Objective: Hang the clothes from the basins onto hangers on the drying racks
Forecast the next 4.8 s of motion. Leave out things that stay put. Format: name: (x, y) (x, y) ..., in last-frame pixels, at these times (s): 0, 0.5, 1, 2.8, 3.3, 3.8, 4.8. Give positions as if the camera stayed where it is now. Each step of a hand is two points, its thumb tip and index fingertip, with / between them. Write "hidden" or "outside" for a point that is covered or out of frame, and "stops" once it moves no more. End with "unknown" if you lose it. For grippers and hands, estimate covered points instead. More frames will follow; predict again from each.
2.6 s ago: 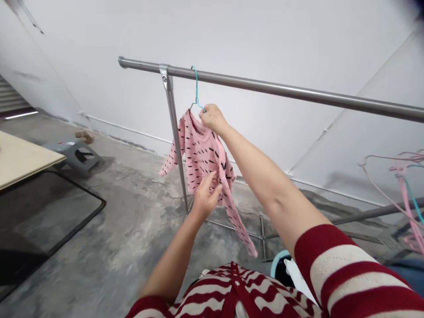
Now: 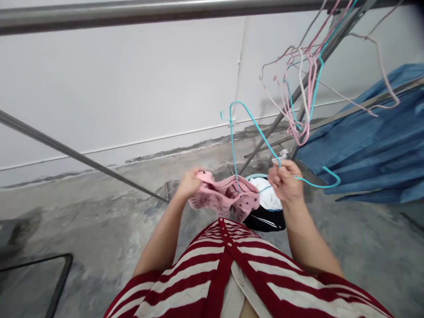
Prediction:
pink sweater with black dashes: (224, 194) (205, 219) (202, 217) (274, 196) (281, 195) (288, 189) (288, 189)
turquoise hanger: (262, 155) (272, 103) (272, 86) (265, 96) (265, 96) hidden hidden
blue denim shirt: (371, 146) (371, 146) (371, 146) (371, 146) (371, 146) outside outside
left hand: (201, 181)/(207, 173) (204, 205)/(209, 202) (196, 202)/(201, 195) (268, 207)/(265, 201) (289, 201)/(285, 203) (361, 188)/(360, 191) outside
right hand: (274, 171)/(274, 168) (270, 74)/(270, 93) (278, 39)/(270, 58) outside outside outside outside

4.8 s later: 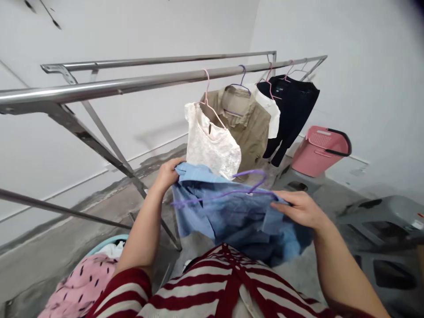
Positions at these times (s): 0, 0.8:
purple hanger: (238, 193) (219, 185)
left hand: (180, 168)/(185, 163) (229, 198)/(233, 208)
right hand: (272, 202)/(264, 195) (255, 210)/(244, 209)

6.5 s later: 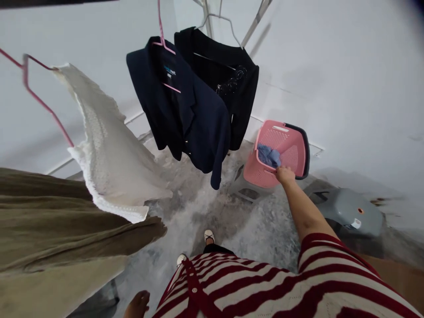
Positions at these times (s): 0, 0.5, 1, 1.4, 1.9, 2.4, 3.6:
cream lace top: (60, 283) (60, 283) (60, 283) outside (92, 269) (122, 274) (134, 287)
right hand: (274, 171)/(276, 171) (260, 178)/(261, 174) outside unknown

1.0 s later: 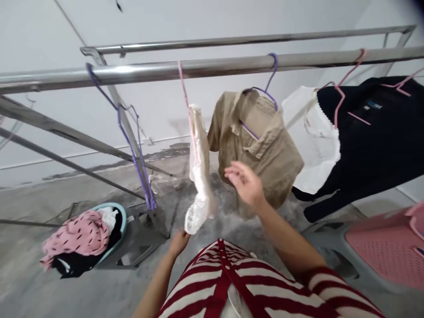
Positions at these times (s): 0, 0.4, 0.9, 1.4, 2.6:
cream lace top: (199, 172) (203, 171) (222, 200) (230, 218) (230, 234)
light pink hanger: (189, 110) (194, 111) (231, 184) (236, 207) (291, 180)
right hand: (228, 178)/(228, 164) (191, 122)/(192, 119) (236, 197)/(237, 197) (254, 226)/(253, 226) (293, 216)/(294, 206)

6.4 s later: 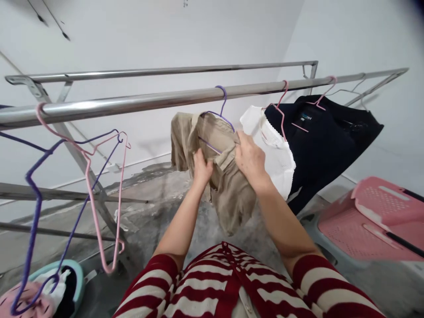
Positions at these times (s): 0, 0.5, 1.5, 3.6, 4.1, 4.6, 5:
khaki shirt: (215, 168) (232, 182) (229, 215) hidden outside (392, 195) (392, 195)
purple hanger: (219, 124) (231, 148) (250, 195) hidden hidden hidden (171, 154)
left hand: (211, 159)/(203, 147) (200, 156)/(190, 138) (198, 187)/(203, 185) (276, 221)/(273, 214) (305, 209)/(296, 210) (271, 202)/(266, 204) (281, 167)/(276, 154)
right hand: (236, 145)/(233, 131) (258, 166)/(257, 157) (283, 199)/(277, 199) unknown

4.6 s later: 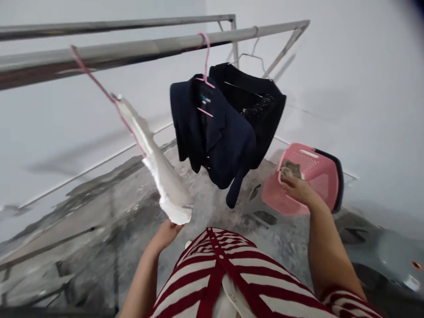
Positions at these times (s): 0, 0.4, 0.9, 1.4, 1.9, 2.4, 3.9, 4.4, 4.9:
white top with scalloped neckline: (159, 168) (159, 168) (150, 165) (162, 203) (186, 215) (177, 209) (164, 235) (253, 193) (360, 144)
dark pink hanger: (116, 104) (116, 104) (109, 112) (132, 170) (190, 202) (191, 208) (76, 224) stops
left hand: (184, 222)/(183, 223) (158, 196)/(151, 178) (119, 163)/(123, 154) (136, 164)/(93, 146) (151, 183)/(156, 171) unknown

